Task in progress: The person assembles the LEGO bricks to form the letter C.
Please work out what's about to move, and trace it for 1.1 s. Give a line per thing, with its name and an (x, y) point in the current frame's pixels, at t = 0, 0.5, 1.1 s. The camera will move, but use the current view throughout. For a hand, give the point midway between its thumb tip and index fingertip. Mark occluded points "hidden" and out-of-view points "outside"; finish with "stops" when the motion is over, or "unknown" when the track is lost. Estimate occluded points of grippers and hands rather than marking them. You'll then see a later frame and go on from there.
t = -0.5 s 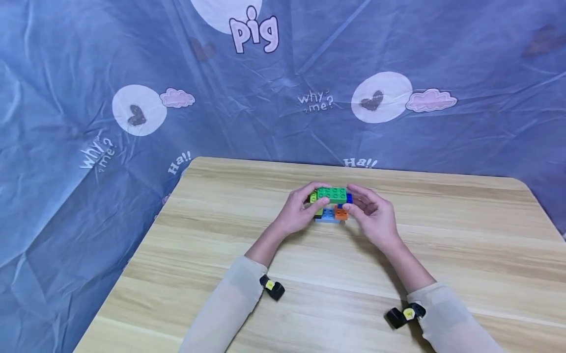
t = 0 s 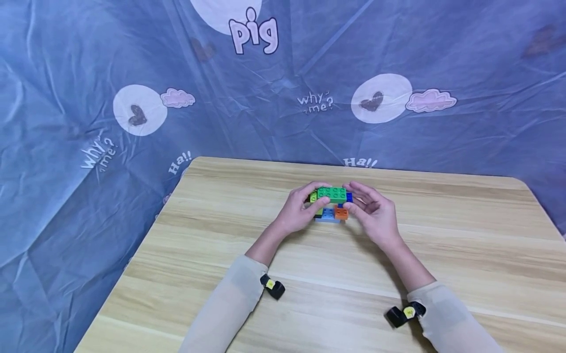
left hand: (337, 194) (330, 195) (322, 194)
right hand: (356, 195) (351, 208) (353, 221)

